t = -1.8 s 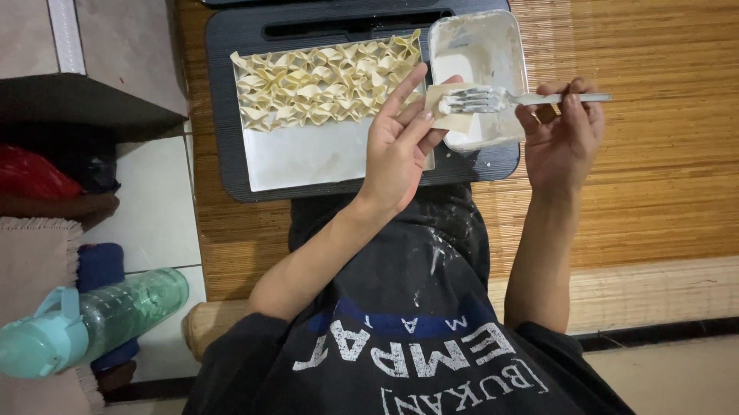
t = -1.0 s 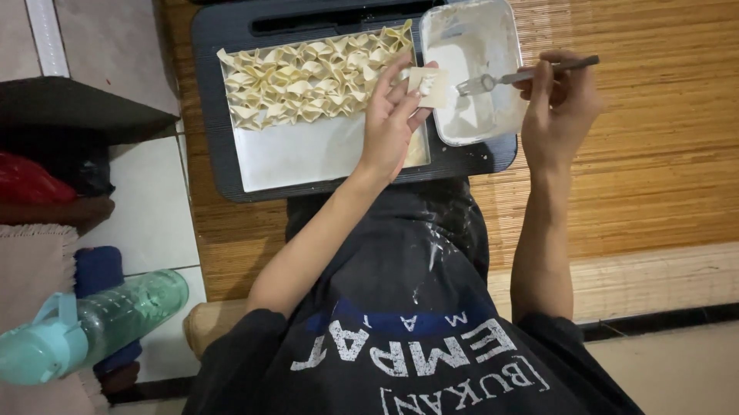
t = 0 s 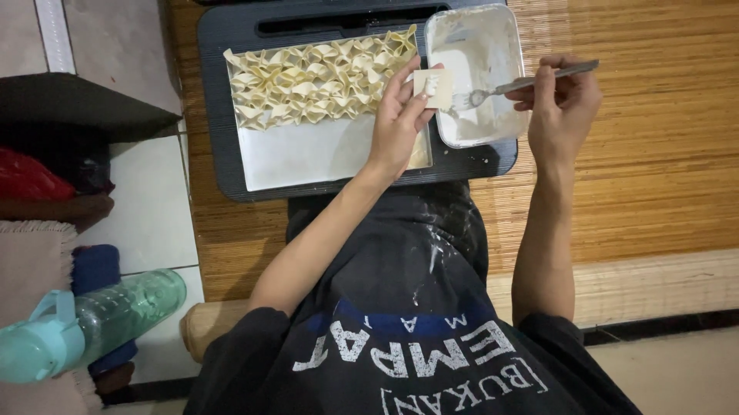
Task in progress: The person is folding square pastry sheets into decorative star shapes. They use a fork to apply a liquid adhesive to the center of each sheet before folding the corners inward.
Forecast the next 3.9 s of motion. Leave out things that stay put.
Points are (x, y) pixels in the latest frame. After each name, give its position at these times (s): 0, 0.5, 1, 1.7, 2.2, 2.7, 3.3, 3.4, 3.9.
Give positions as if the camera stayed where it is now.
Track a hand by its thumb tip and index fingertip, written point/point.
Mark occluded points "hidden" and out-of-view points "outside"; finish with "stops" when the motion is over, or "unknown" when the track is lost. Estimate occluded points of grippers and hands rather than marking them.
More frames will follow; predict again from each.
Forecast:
metal fork: (523, 83) (559, 87) (530, 102) (515, 96) (558, 83) (536, 84) (505, 75) (507, 75) (523, 70)
square pastry sheet: (433, 89) (435, 90) (443, 92) (445, 104) (431, 93) (424, 87) stops
left hand: (424, 99)/(419, 59) (422, 98)/(419, 58) (428, 104)/(425, 56) (428, 117)/(430, 66) (416, 111)/(411, 58) (415, 101)/(408, 56) stops
right hand: (539, 67)/(541, 60) (609, 75)/(606, 72) (577, 92)/(573, 89) (565, 85)/(555, 82) (604, 85)/(600, 71) (563, 77)/(575, 69) (514, 69)/(508, 67) (530, 52)/(517, 70) (549, 53)/(534, 60)

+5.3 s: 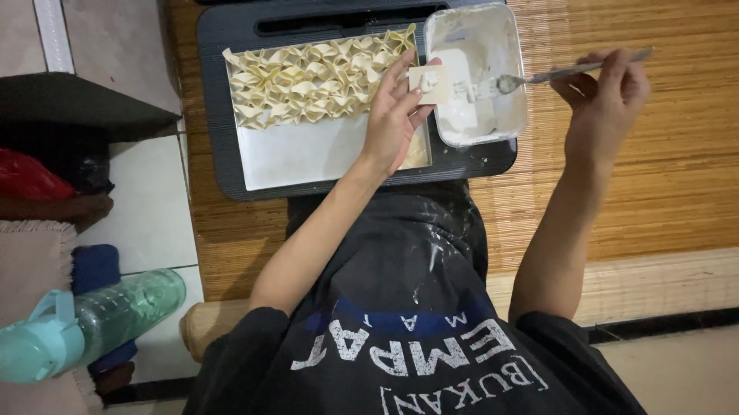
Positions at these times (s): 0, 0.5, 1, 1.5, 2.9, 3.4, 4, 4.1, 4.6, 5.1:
metal fork: (551, 75) (532, 96) (519, 111) stops
square pastry sheet: (428, 84) (426, 91) (402, 130) (382, 140) (403, 168) (401, 181) (402, 183) (404, 180) (420, 187) (421, 187)
left hand: (419, 94)/(412, 51) (410, 133)/(409, 53) (391, 163)/(376, 84) (389, 176)/(343, 104) (409, 180)/(356, 119) (411, 193)/(350, 127) (411, 193)/(351, 124) (412, 194)/(350, 127) (420, 201)/(372, 144) (424, 197)/(376, 139)
right hand: (623, 57)/(594, 59) (557, 80)/(572, 61) (420, 148)/(426, 129) (406, 152)/(418, 141) (415, 179)/(436, 170) (417, 189)/(431, 184) (427, 196)/(469, 162) (431, 179)/(458, 149) (431, 189)/(438, 179) (416, 202)/(434, 185)

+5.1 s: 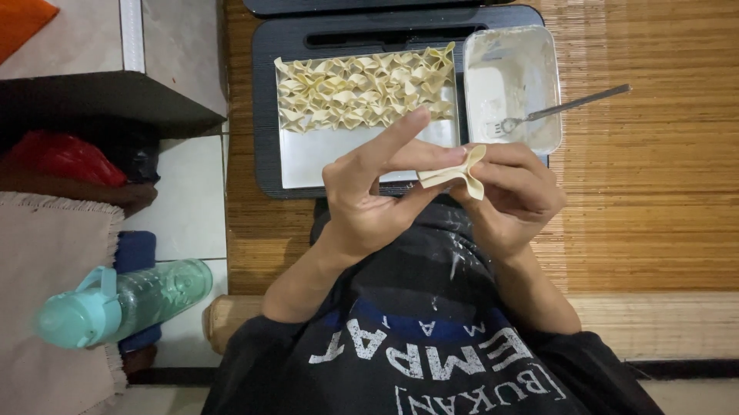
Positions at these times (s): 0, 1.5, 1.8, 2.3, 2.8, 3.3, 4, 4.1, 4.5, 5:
square pastry sheet: (458, 172) (456, 128) (449, 125) (455, 132) (452, 155) (453, 149) (453, 145) (455, 143) (455, 143) (457, 156)
left hand: (461, 182)/(425, 115) (443, 157)/(411, 138) (445, 150)/(413, 135) (416, 123)/(439, 107) (434, 150)/(448, 140) (436, 149)/(448, 133) (432, 151)/(444, 132) (431, 150)/(442, 134) (439, 150)/(447, 133) (451, 158)/(454, 143)
right hand: (451, 190)/(470, 173) (438, 177)/(493, 142) (452, 150)/(455, 147) (481, 132)/(475, 136) (479, 145)/(501, 144) (472, 155)/(477, 136) (486, 146)/(483, 117) (479, 142)/(485, 113) (469, 156)/(479, 141) (459, 173)/(470, 150)

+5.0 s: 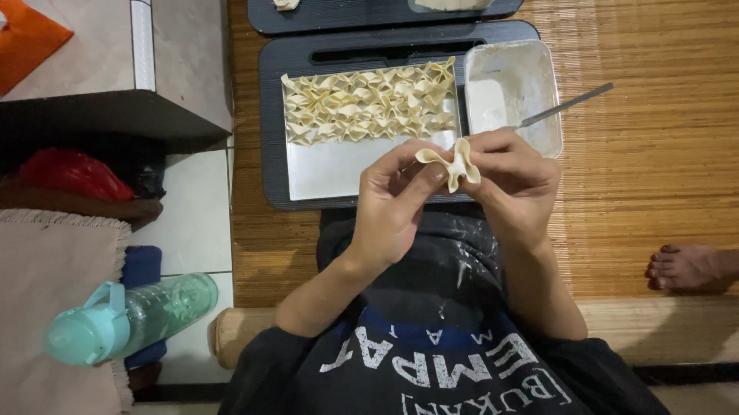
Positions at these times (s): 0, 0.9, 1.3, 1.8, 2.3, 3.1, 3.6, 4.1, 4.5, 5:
square pastry sheet: (451, 165) (454, 168) (462, 181) (449, 160) (454, 170) (458, 175) (458, 171) (403, 205) (403, 205) (399, 210)
left hand: (445, 167)/(448, 153) (452, 171)/(448, 160) (465, 186)/(454, 170) (455, 169)/(445, 154) (456, 168)/(430, 149) (436, 177)/(420, 149) (455, 167)/(436, 141) (320, 155)/(315, 140) (356, 196)/(360, 187) (358, 195)/(363, 187)
right hand: (453, 181)/(464, 159) (464, 169)/(464, 158) (464, 179)/(468, 168) (450, 171)/(459, 156) (455, 179)/(465, 160) (469, 169)/(482, 142) (451, 140)/(474, 141) (491, 136)/(504, 124) (411, 223)/(415, 203) (401, 208)/(405, 207)

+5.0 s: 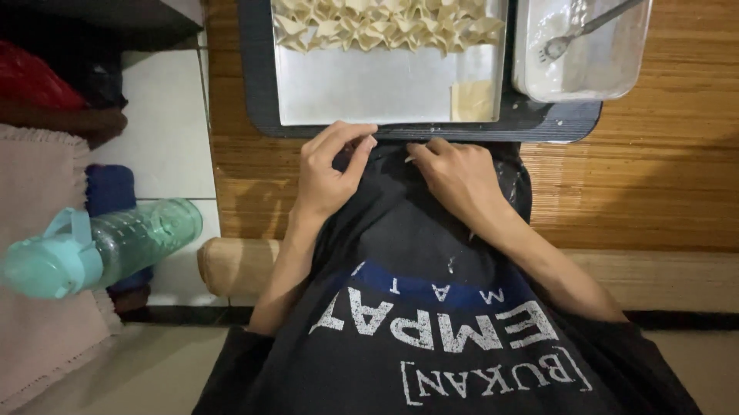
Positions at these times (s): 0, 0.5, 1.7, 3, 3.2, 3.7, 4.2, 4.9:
square pastry sheet: (412, 158) (445, 136) (354, 121) (288, 73) (286, 75) (284, 79) (287, 65) (303, 44)
left hand: (369, 138)/(378, 129) (419, 147)/(426, 120) (346, 122)/(345, 115) (301, 123)/(277, 93) (305, 125)/(272, 90) (315, 123)/(267, 84) (311, 124)/(269, 86) (338, 96)/(325, 60)
right hand: (414, 155)/(419, 154) (454, 129)/(450, 118) (358, 127)/(361, 109) (304, 81)/(298, 68) (303, 82)/(296, 75) (302, 87)/(304, 84) (296, 78)/(285, 56) (516, 77)/(516, 52)

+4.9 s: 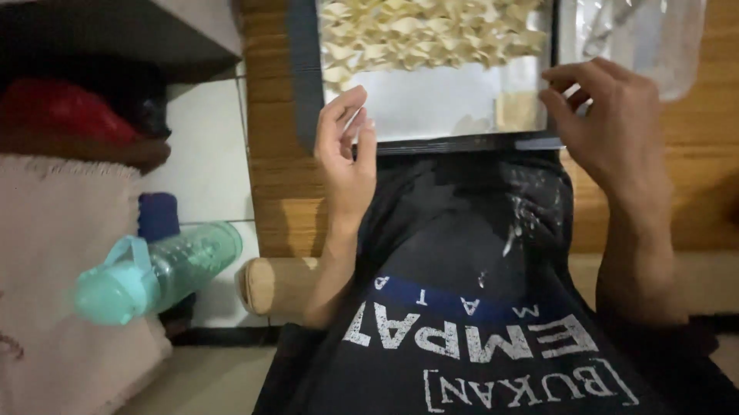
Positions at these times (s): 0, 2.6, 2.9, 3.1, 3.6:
metal fork: (624, 14) hidden (584, 46) (582, 44) (603, 36)
square pastry sheet: (517, 111) (545, 54) (542, 57) (540, 56) (534, 52)
left hand: (372, 125)/(360, 95) (558, 47)/(562, 36) (555, 51)/(558, 39) (553, 49)/(555, 40) (546, 47)/(549, 37)

